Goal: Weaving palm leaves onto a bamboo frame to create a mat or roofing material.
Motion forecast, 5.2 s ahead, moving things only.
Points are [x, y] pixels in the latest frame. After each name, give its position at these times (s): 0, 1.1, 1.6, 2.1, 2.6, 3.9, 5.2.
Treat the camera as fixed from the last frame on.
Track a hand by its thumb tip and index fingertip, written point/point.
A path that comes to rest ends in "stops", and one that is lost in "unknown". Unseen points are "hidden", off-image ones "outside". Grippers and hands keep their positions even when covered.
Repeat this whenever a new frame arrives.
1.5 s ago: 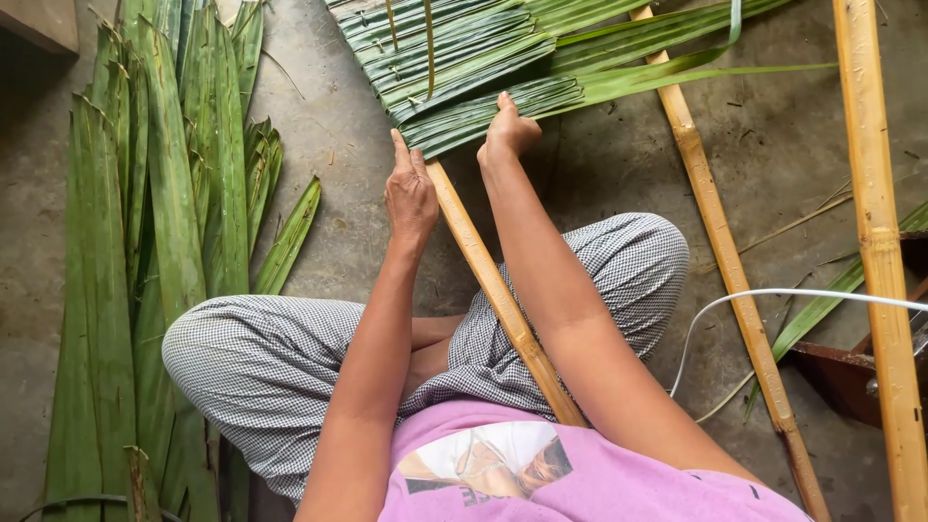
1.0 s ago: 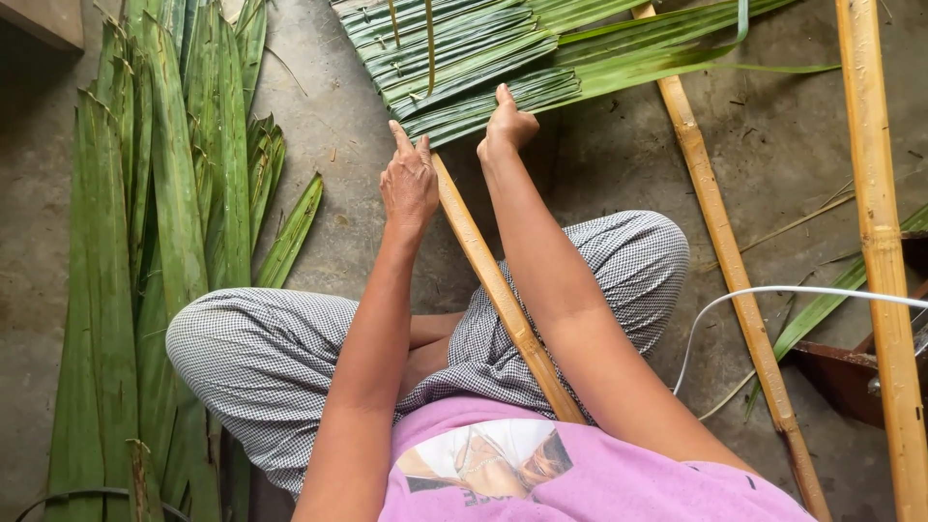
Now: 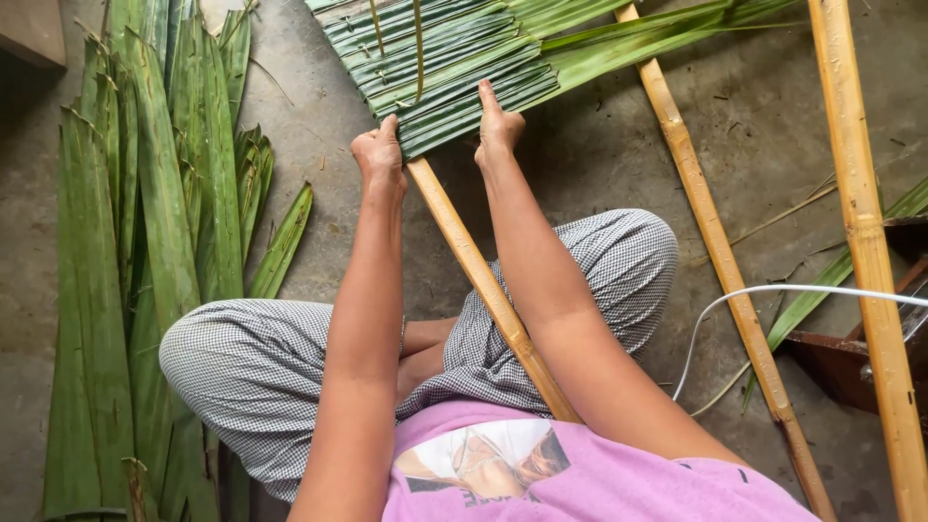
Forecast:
thin stitching strip: [419, 43] [419, 43] [379, 38] [314, 68] [358, 53] [490, 77] [450, 54]
left hand: [390, 118]/[396, 139] [379, 49]/[377, 37] [379, 27]/[378, 29] [383, 93]/[380, 86] [383, 102]/[393, 93] [408, 102]/[405, 91] [366, 159]/[379, 153]
right hand: [485, 82]/[484, 103] [428, 122]/[426, 123] [429, 118]/[428, 124] [425, 116]/[423, 120] [425, 116]/[422, 121] [424, 111]/[422, 117] [427, 98]/[433, 94]

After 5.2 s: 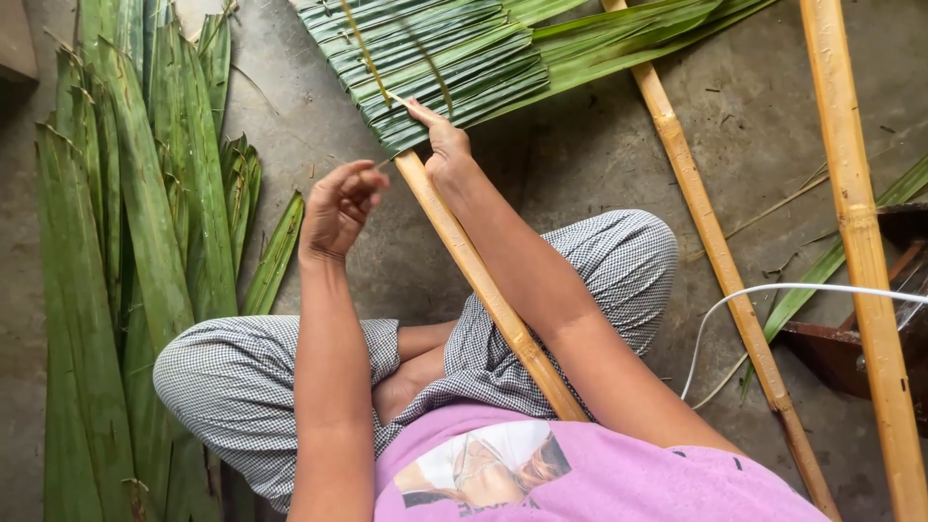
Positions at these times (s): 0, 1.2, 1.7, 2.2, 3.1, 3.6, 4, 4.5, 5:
thin stitching strip: [429, 61] [435, 57] [431, 55] [429, 66] [354, 68] [336, 48] [345, 43] [350, 41] [356, 48]
left hand: [350, 169]/[364, 162] [405, 153]/[407, 150] [421, 150]/[410, 154] [421, 150]/[416, 156] [378, 105]/[387, 105] outside unknown
right hand: [410, 104]/[416, 99] [409, 97]/[410, 112] [406, 102]/[410, 115] [411, 106]/[411, 117] [408, 105]/[425, 130] [417, 117]/[421, 123] [419, 113]/[421, 119] [414, 111]/[412, 118] [413, 109]/[412, 117]

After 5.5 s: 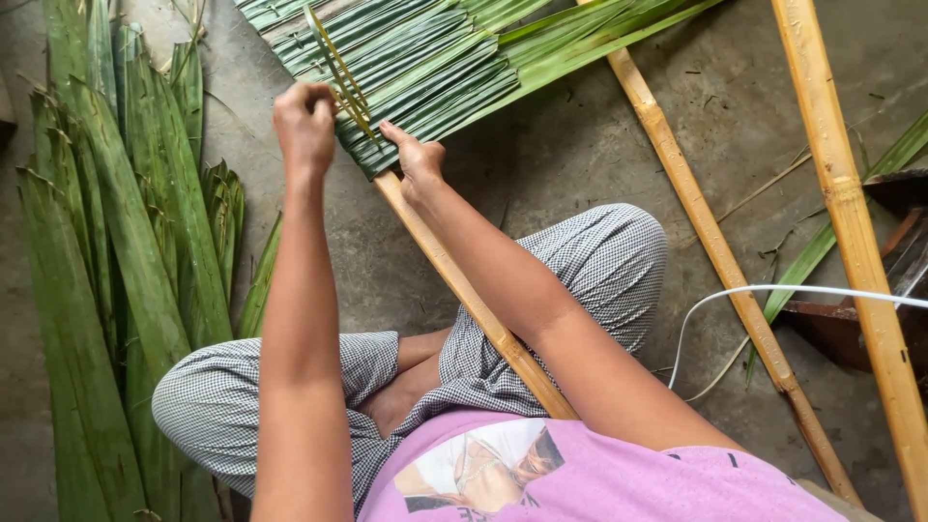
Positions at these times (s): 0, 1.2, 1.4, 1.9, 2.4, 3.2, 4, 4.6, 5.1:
woven palm leaf panel on bamboo pole: [406, 70] [403, 74] [406, 76] [402, 85] [401, 86] [402, 85] [401, 105] stops
thin stitching strip: [328, 58] [334, 71] [297, 85] [384, 129] [404, 129] [402, 126] [408, 125] stops
pair of long green palm leaves: [145, 278] [145, 278] [145, 278] [145, 278] [145, 278] [145, 278] [145, 278] [170, 274] [172, 273]
left hand: [322, 103]/[335, 94] [382, 148]/[395, 123] [367, 151]/[389, 140] [440, 235]/[462, 231] [456, 248]/[477, 248] [463, 253]/[481, 249] [251, 271]/[243, 256] [202, 277]/[207, 272] [202, 283]/[174, 286]
right hand: [385, 127]/[386, 131] [384, 135]/[408, 150] [380, 139]/[394, 144] [379, 130]/[393, 143] [375, 132]/[389, 140] [371, 127]/[391, 136] [425, 139]/[426, 160] [439, 176]/[442, 169] [442, 189]/[444, 191]

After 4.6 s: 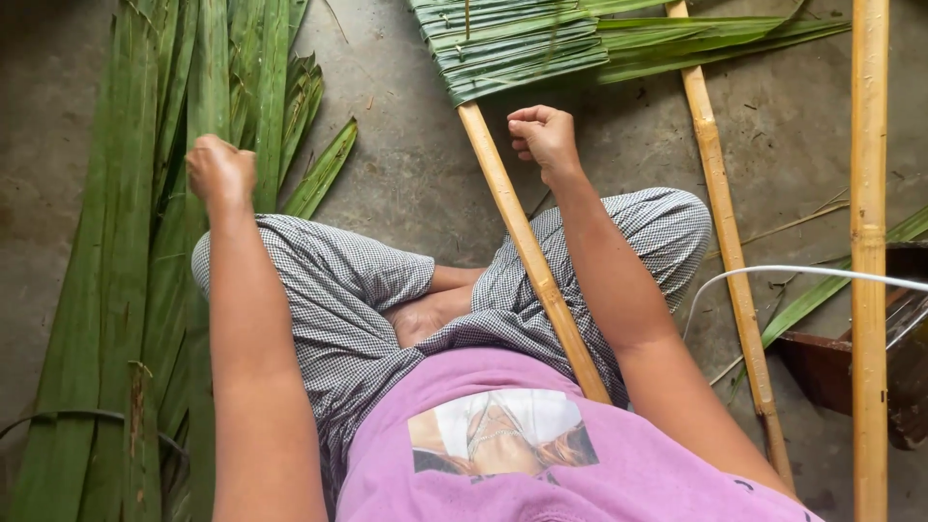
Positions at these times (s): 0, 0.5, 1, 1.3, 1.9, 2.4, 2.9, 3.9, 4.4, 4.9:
pair of long green palm leaves: [209, 145] [210, 146] [197, 142] [207, 132] [206, 137] [212, 147] [229, 140] [232, 136] [167, 127] [240, 92]
left hand: [238, 159]/[244, 156] [236, 166]/[207, 160] [172, 144]/[175, 128] [206, 115]/[208, 101] [204, 106]/[210, 94] [291, 145]/[246, 110] [272, 157]/[250, 119] [269, 139]/[251, 139] [154, 121]/[134, 128] [214, 113]/[250, 77]
right hand: [509, 123]/[513, 117] [508, 136]/[508, 139] [510, 133]/[511, 137] [509, 132]/[511, 133] [510, 126]/[511, 125] [508, 128]/[507, 122] [509, 127]/[508, 121] [500, 131]/[504, 128] stops

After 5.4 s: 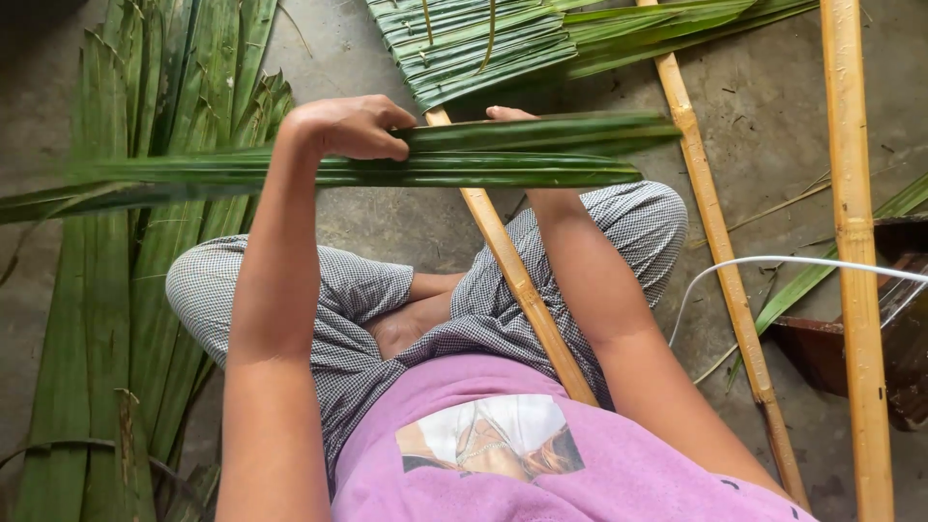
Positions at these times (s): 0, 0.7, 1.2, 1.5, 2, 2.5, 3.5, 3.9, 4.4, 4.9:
pair of long green palm leaves: [355, 157] [383, 149] [386, 134] [383, 137] [387, 139] [384, 144] [389, 152] stops
left hand: [391, 154]/[407, 150] [422, 181]/[421, 144] [429, 98]/[427, 82] [434, 110]/[427, 98] [438, 114]/[427, 102] [440, 116]/[429, 105] [434, 155]/[424, 123] stops
right hand: [493, 133]/[488, 133] [503, 125]/[500, 114] [497, 137]/[483, 140] [502, 161]/[496, 137] [521, 110]/[511, 112] [520, 107]/[520, 117] [514, 106]/[512, 111] [511, 105]/[509, 109] [470, 106]/[466, 118] [446, 119]/[444, 121]

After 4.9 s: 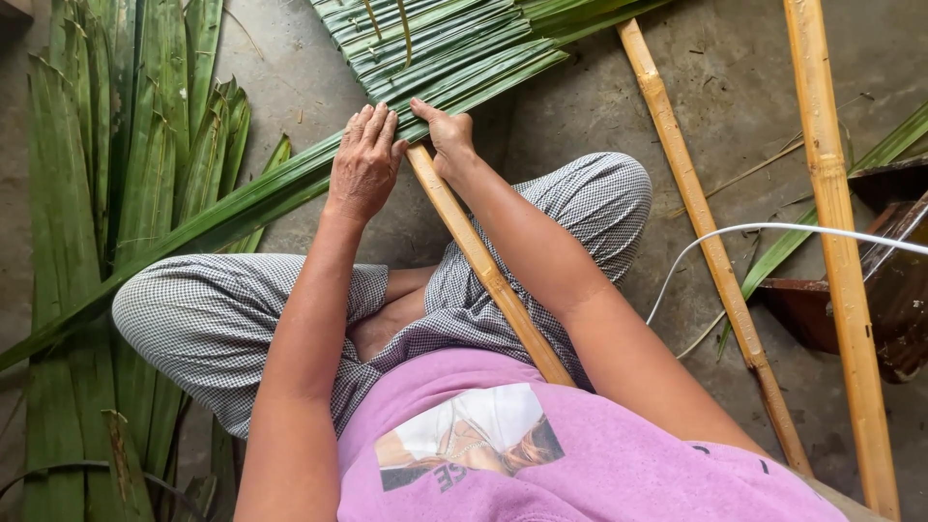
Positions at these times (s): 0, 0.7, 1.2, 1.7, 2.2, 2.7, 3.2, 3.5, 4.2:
pair of long green palm leaves: [360, 148] [360, 138] [364, 144] [381, 145] [396, 136] [412, 122] stops
left hand: [402, 143]/[390, 112] [372, 128]/[362, 138] [367, 142]/[367, 148] [398, 117]/[388, 140] [407, 108]/[402, 127] [405, 98]/[405, 110] [403, 103]/[403, 111] [404, 103]/[405, 112] [408, 105]/[412, 113]
right hand: [415, 104]/[413, 106] [404, 101]/[419, 108] [407, 101]/[422, 112] [408, 98]/[421, 113] [410, 104]/[424, 120] [436, 110]/[411, 150] [451, 86]/[480, 99] [489, 67]/[519, 76] [630, 23]/[597, 40]

